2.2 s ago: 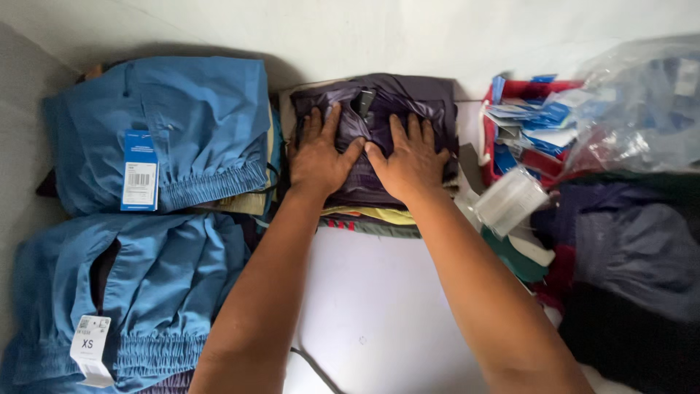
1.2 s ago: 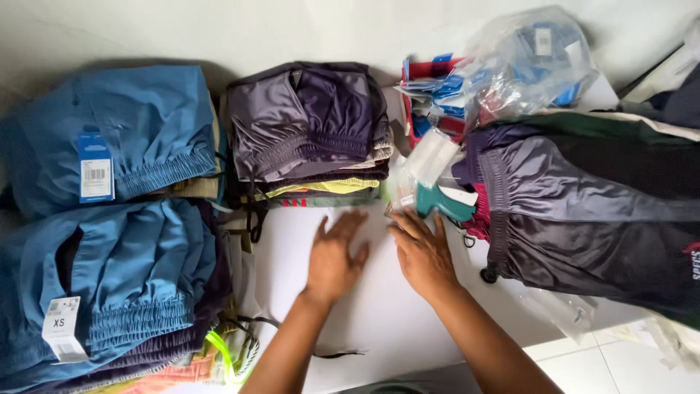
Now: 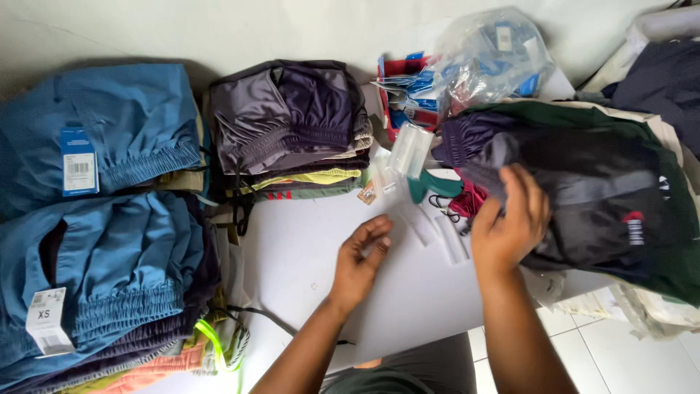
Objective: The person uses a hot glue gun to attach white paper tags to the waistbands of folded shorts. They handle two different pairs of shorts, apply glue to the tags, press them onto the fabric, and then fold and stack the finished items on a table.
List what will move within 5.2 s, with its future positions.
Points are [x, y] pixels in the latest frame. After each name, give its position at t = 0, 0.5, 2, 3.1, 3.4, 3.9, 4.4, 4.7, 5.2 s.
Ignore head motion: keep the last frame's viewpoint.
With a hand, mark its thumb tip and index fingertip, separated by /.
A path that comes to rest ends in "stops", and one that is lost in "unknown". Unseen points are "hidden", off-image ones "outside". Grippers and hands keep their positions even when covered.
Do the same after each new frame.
black and grey satin shorts: [574, 202] [403, 247] [347, 277] [341, 279] [344, 276] [338, 293] stops
left hand: [389, 242]/[387, 220] [308, 248]/[327, 239] [272, 299]/[243, 266] [276, 308]/[241, 281] [277, 301]/[233, 279] [269, 299]/[255, 288] [269, 297]/[255, 287] [265, 300]/[244, 284] [276, 304]/[234, 274]
right hand: [504, 192]/[500, 167] [354, 312]/[353, 281] [417, 236]/[415, 221] [394, 258]/[389, 257] [427, 243]/[430, 235] [377, 269]/[372, 264] [428, 247]/[427, 227] [444, 235]/[441, 218] [440, 233]/[442, 234]

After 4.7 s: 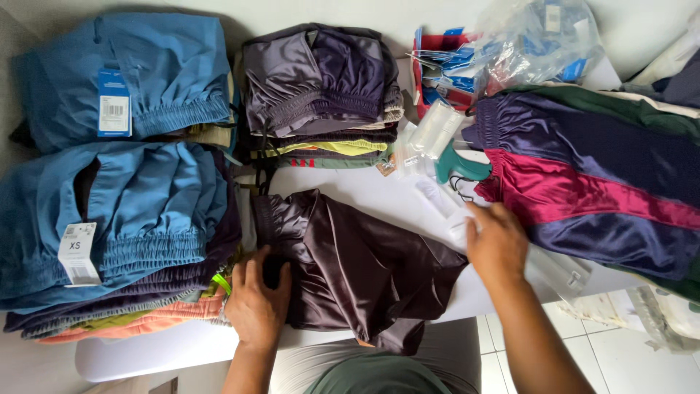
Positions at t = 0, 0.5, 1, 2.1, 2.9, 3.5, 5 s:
black and grey satin shorts: [355, 268] [357, 271] [360, 268] [360, 272] [359, 264] [350, 256] [352, 243]
teal tagging gun: [459, 166] [459, 166] [450, 162] [433, 181] [471, 166] [401, 220] [428, 208]
white paper tag: [429, 193] [429, 193] [429, 193] hidden [425, 192] [375, 233] [405, 221]
left hand: [284, 265]/[265, 247] [294, 271]/[255, 238] [293, 274]/[263, 245] [311, 287]/[314, 274] [316, 297]/[304, 243] [328, 294]/[322, 261] [304, 235]/[301, 242]
right hand: [470, 221]/[468, 203] [466, 219]/[468, 220] [458, 177]/[461, 142] [432, 199]/[451, 176] [440, 179]/[457, 168] [389, 216]/[390, 210] [417, 206]/[417, 202]

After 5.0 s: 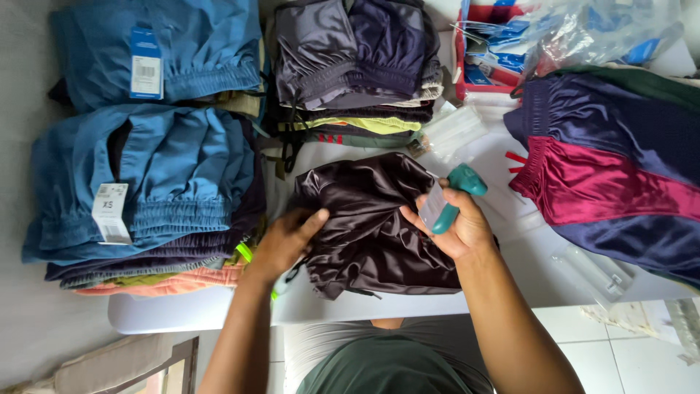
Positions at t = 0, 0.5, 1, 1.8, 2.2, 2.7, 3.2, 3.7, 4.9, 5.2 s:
black and grey satin shorts: [374, 224] [364, 227] [358, 236] [365, 231] [358, 164] [356, 220] [357, 235] [355, 229] [368, 223] [367, 226]
teal tagging gun: [457, 194] [464, 217] [472, 222] [473, 219] [503, 212] [501, 219] [444, 214] [460, 223] [452, 211] [449, 215]
white paper tag: [432, 206] [450, 243] [457, 254] [460, 249] [490, 248] [487, 259] [420, 243] [438, 253] [425, 236] [422, 245]
left hand: [326, 213]/[322, 220] [310, 227]/[319, 213] [288, 238]/[309, 226] [295, 202]/[321, 194] [274, 127]/[315, 93] [287, 229]/[306, 218] [319, 229]/[327, 249] [310, 234]/[307, 193] [377, 290]/[370, 287] [365, 259]/[334, 227]
right hand: [446, 190]/[445, 187] [458, 231]/[449, 213] [469, 244]/[458, 220] [474, 237]/[461, 214] [506, 232]/[487, 207] [503, 241]/[485, 214] [433, 226]/[427, 206] [451, 238]/[444, 220] [437, 222]/[437, 209] [435, 229]/[435, 215]

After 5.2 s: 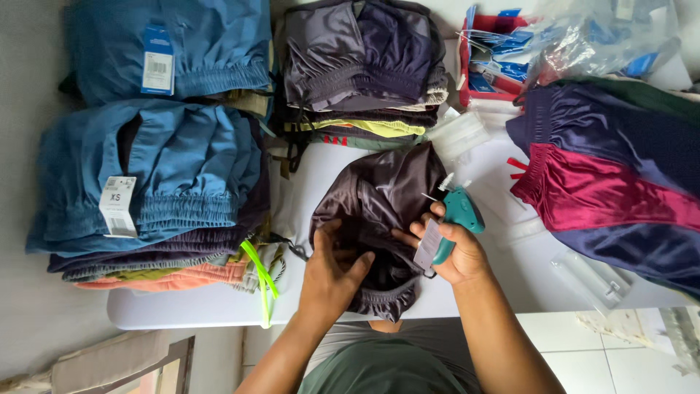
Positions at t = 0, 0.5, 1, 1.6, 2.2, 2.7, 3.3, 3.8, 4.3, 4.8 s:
black and grey satin shorts: [374, 224] [384, 225] [370, 230] [365, 229] [359, 235] [355, 238] [361, 240] [364, 245] [366, 235] [375, 226]
teal tagging gun: [456, 217] [446, 228] [437, 203] [431, 205] [431, 208] [429, 209] [434, 210] [416, 201] [413, 223] [398, 258]
white paper tag: [428, 245] [418, 264] [404, 235] [398, 237] [398, 240] [395, 242] [390, 235] [370, 219] [356, 215] [356, 215]
left hand: [372, 257]/[341, 225] [384, 221]/[325, 187] [348, 228]/[325, 199] [339, 215]/[287, 177] [312, 202]/[297, 193] [319, 217]/[307, 193] [344, 235]/[319, 193] [347, 236]/[319, 197] [344, 227]/[285, 194] [343, 226]/[295, 196]
right hand: [442, 230]/[442, 217] [429, 245]/[427, 225] [415, 218]/[419, 197] [409, 221]/[414, 202] [413, 221]/[419, 203] [407, 225]/[415, 207] [406, 221]/[420, 203] [383, 205]/[407, 196] [387, 238]/[387, 213] [375, 277]/[365, 265]

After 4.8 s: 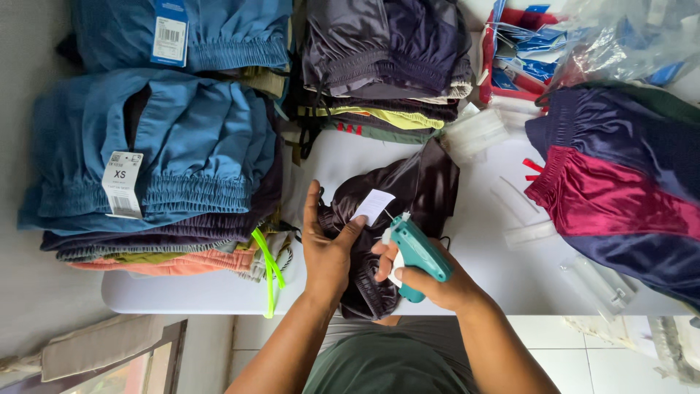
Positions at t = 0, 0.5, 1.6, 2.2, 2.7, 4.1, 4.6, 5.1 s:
teal tagging gun: [417, 254] [403, 259] [395, 247] [395, 244] [394, 249] [420, 242] [417, 240] [409, 245]
white paper tag: [373, 207] [373, 209] [382, 213] [381, 197] [366, 196] hidden [381, 221] [373, 226]
left hand: [359, 217]/[309, 183] [359, 219]/[314, 182] [361, 226]/[310, 184] [354, 226]/[304, 188] [349, 219]/[300, 187] [361, 230]/[324, 181] [361, 236]/[330, 184] [362, 229]/[325, 184]
right hand: [392, 272]/[381, 259] [381, 278]/[377, 280] [376, 260]/[373, 258] [371, 256]/[372, 256] [369, 260]/[367, 253] [398, 244]/[390, 236] [393, 241]/[390, 235] [379, 244]/[384, 244]

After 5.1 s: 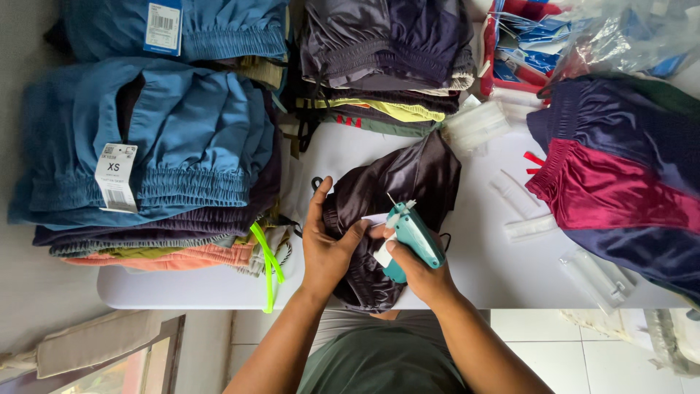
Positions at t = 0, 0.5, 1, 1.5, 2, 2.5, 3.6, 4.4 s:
teal tagging gun: [411, 240] [398, 250] [394, 249] [396, 249] [398, 245] [390, 244] [394, 238] [405, 238]
white paper tag: [374, 220] [378, 218] [380, 219] [387, 218] [390, 213] [384, 214] [385, 214] [370, 210]
left hand: [363, 223]/[325, 177] [359, 219]/[313, 176] [358, 220]/[315, 176] [357, 225]/[312, 179] [362, 237]/[318, 181] [350, 238]/[320, 181] [352, 227]/[311, 185] [350, 211]/[306, 179]
right hand: [380, 238]/[386, 238] [381, 260]/[376, 256] [376, 259]/[375, 256] [377, 258]/[375, 253] [378, 256]/[380, 254] [376, 254]/[384, 257] [378, 248]/[383, 255] [377, 245]/[387, 252]

